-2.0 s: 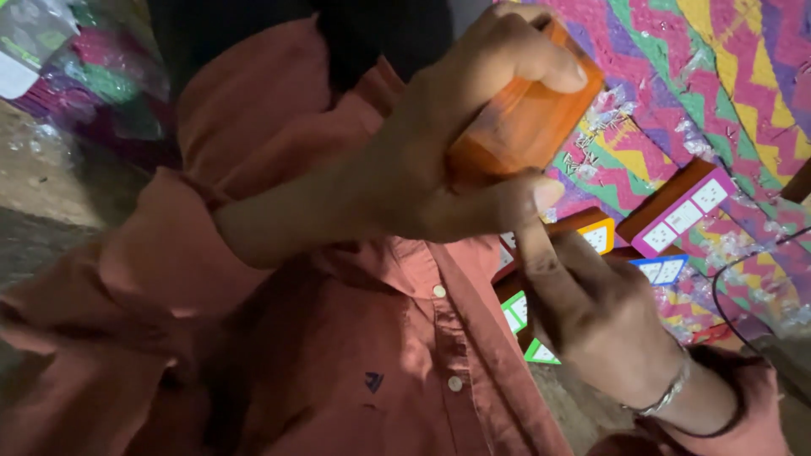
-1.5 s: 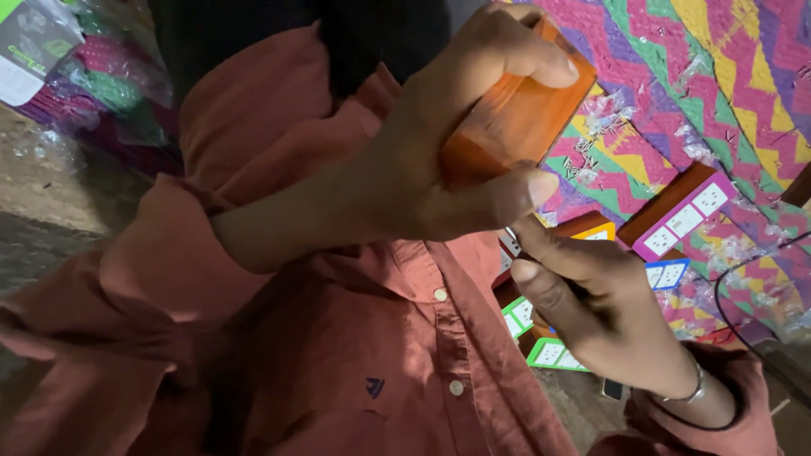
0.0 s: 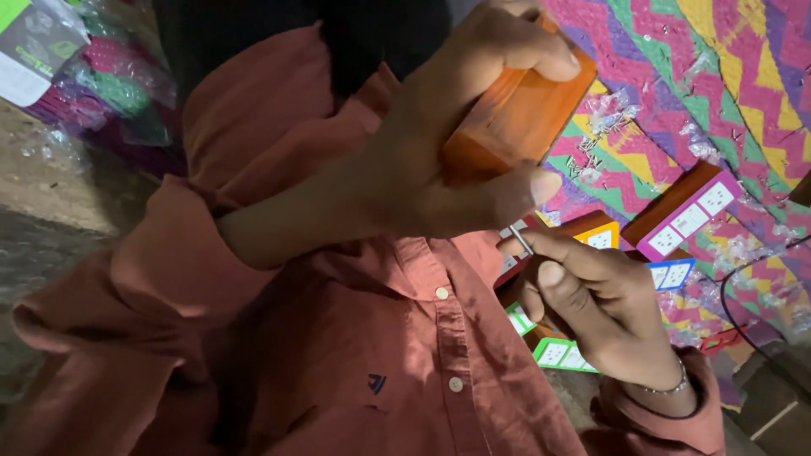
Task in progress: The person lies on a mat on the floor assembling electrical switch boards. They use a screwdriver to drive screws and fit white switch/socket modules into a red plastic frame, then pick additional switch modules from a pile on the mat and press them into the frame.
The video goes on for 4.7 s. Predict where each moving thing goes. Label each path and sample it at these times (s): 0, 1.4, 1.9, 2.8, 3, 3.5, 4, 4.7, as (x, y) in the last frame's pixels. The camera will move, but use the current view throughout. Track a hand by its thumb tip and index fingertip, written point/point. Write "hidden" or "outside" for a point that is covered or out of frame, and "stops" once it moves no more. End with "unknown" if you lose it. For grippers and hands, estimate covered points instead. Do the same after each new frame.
orange-brown wooden switch box: (520, 106) (526, 107) (535, 124) (547, 152) (539, 147) (523, 135) (547, 165) (534, 143)
screwdriver with amber handle: (530, 255) hidden (540, 263) (546, 278) (542, 271) hidden hidden hidden
left hand: (541, 186)/(543, 82) (547, 198)/(549, 88) (544, 201)/(561, 101) (554, 225)/(573, 125) (543, 221)/(560, 119) (538, 209)/(551, 105) (554, 238)/(577, 141) (541, 217)/(557, 115)
right hand: (551, 269)/(511, 242) (560, 272)/(538, 211) (547, 275)/(538, 291) (551, 297)/(511, 278) (543, 276)/(509, 262) (534, 296)/(511, 227) (554, 315)/(517, 262) (545, 287)/(518, 230)

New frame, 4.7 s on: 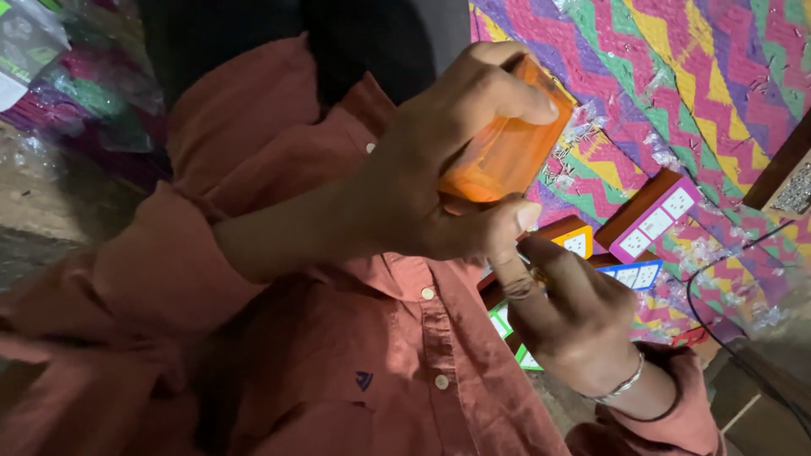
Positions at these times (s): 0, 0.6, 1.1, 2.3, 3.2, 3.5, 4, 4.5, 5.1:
screwdriver with amber handle: hidden (522, 270) hidden hidden hidden (547, 291) (543, 293) (547, 254) (551, 212)
left hand: (518, 212)/(529, 115) (519, 226)/(533, 133) (520, 205)/(528, 112) (518, 208)/(534, 116) (521, 200)/(533, 107) (526, 202)/(531, 104) (521, 211)/(536, 116) (530, 216)/(544, 123) (523, 206)/(529, 108)
right hand: (524, 283)/(497, 227) (531, 276)/(501, 262) (519, 280)/(500, 230) (531, 318)/(499, 256) (532, 264)/(494, 238) (539, 258)/(504, 248) (526, 261)/(495, 278) (532, 292)/(507, 238) (580, 225)/(560, 167)

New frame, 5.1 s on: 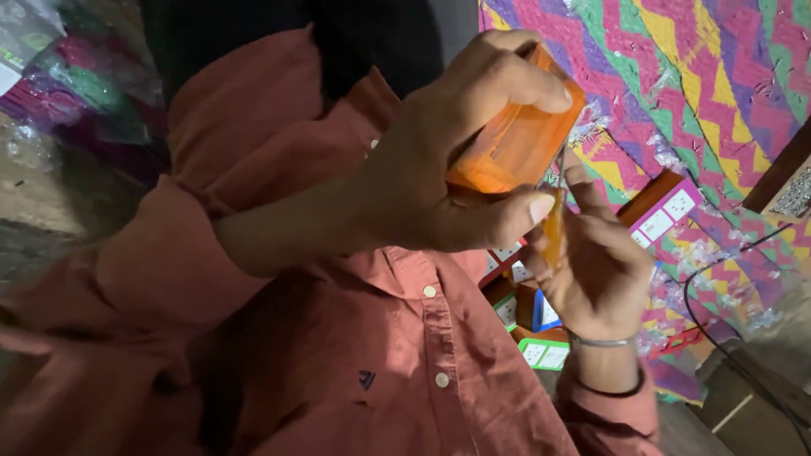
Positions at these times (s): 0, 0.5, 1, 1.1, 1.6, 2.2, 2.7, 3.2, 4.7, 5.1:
orange-brown wooden switch box: (517, 129) (468, 96) (478, 105) (480, 110) (484, 111) (505, 129) (510, 127) (513, 127) (427, 120) (397, 97)
red plastic frame with three openings: hidden hidden hidden hidden hidden hidden hidden hidden (455, 152) (432, 121)
screwdriver with amber handle: (554, 213) (516, 246) (505, 262) (500, 261) (501, 263) (526, 284) (525, 282) (525, 260) (464, 173) (447, 149)
left hand: (529, 208)/(539, 108) (488, 159)/(489, 74) (495, 172)/(499, 82) (496, 181)/(500, 89) (500, 181)/(504, 95) (520, 202)/(526, 105) (528, 192)/(528, 101) (534, 196)/(535, 98) (439, 110)/(456, 36) (407, 63)/outside
right hand: (584, 227)/(564, 168) (528, 259)/(542, 229) (510, 277)/(525, 247) (508, 271)/(519, 244) (502, 273)/(518, 246) (531, 297)/(521, 253) (537, 267)/(524, 240) (521, 272)/(530, 245) (436, 173)/(442, 198) (421, 157)/(433, 164)

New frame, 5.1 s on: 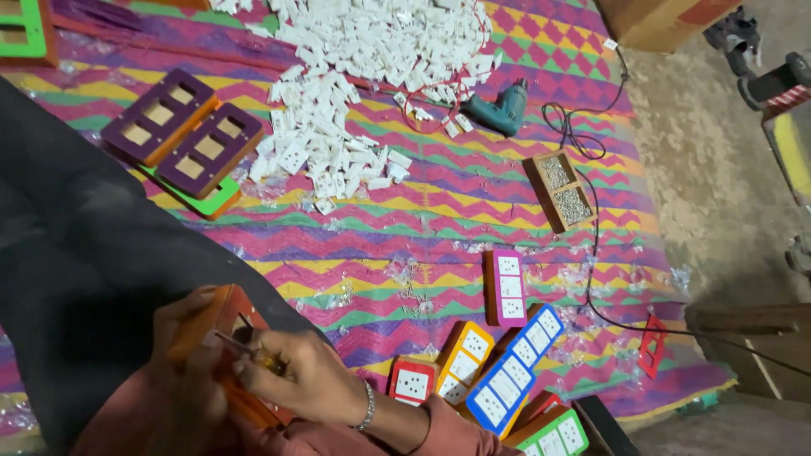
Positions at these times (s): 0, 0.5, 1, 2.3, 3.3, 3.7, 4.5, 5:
orange-brown wooden switch box: (218, 352) (221, 349) (219, 351) (160, 338) (340, 325) (224, 257) (218, 307) (230, 314)
red plastic frame with three openings: (251, 348) (254, 347) (250, 347) (211, 339) (256, 287) (269, 273) (227, 303) (234, 310)
screwdriver with amber handle: (262, 357) (260, 355) (266, 348) (331, 345) (308, 336) (299, 332) hidden hidden
left hand: (209, 333)/(205, 300) (214, 330)/(206, 295) (210, 334)/(202, 298) (119, 371)/(144, 306) (376, 350)/(379, 332) (234, 283)/(206, 220) (120, 291)/(154, 256) (127, 303)/(170, 267)
right hand: (246, 373)/(261, 372) (240, 361)/(261, 371) (241, 366)/(253, 357) (330, 307)/(332, 319) (314, 314)/(292, 319) (306, 279)/(285, 279) (309, 294)/(284, 297) (315, 300)/(294, 309)

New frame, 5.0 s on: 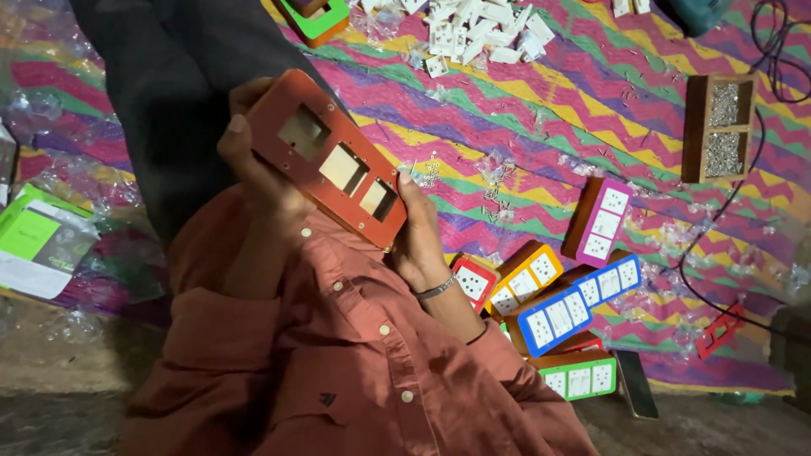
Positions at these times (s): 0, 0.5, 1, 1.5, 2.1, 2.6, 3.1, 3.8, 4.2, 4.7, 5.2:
orange-brown wooden switch box: (324, 162) (321, 163) (223, 191) (211, 170) (223, 159) (215, 160) (297, 169) (308, 168) (349, 177) (359, 162) (482, 114)
red plastic frame with three openings: (329, 160) (326, 162) (222, 188) (205, 168) (222, 157) (213, 160) (299, 168) (312, 167) (361, 174) (387, 166) (490, 108)
left hand: (232, 118)/(276, 90) (236, 119)/(280, 96) (174, 148)/(220, 118) (139, 147)/(190, 116) (94, 176)/(153, 138) (123, 160)/(182, 127) (197, 125)/(254, 104) (231, 128)/(271, 107) (302, 147)/(311, 117) (362, 176)/(336, 107) (212, 111)/(196, 85)
right hand: (408, 175)/(383, 177) (401, 178)/(380, 184) (493, 173)/(485, 175) (570, 137)/(559, 141) (458, 200)/(461, 189) (432, 203)/(435, 196) (451, 188)/(449, 181) (570, 144)/(593, 138) (406, 254)/(431, 158) (401, 231)/(420, 144) (504, 151)/(509, 89)

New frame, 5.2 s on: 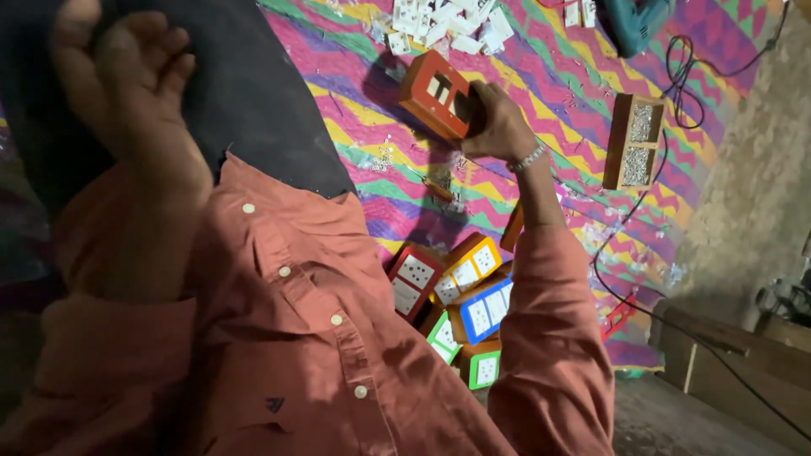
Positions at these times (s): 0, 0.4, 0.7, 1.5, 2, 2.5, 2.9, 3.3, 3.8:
orange-brown wooden switch box: (438, 101) (418, 104) (431, 103) (433, 107) (443, 118) (412, 109) (421, 108) (425, 105) (433, 113)
red plastic frame with three openings: (446, 96) (424, 103) (426, 118) (427, 120) (431, 145) (407, 138) (429, 106) (433, 96) (369, 71)
left hand: (122, 46)/(100, 8) (133, 49)/(134, 36) (125, 50)/(126, 34) (122, 59)/(124, 46) (330, 158)/(291, 71) (357, 177)/(330, 81) (318, 123)/(279, 51) (334, 127)/(308, 59) (307, 77)/(287, 109)
right hand: (456, 142)/(466, 80) (430, 139)/(442, 78) (442, 118)/(450, 83) (443, 121)/(454, 91) (446, 137)/(476, 124) (421, 143)/(458, 107) (438, 143)/(447, 83) (438, 135)/(453, 71) (432, 88)/(459, 3)

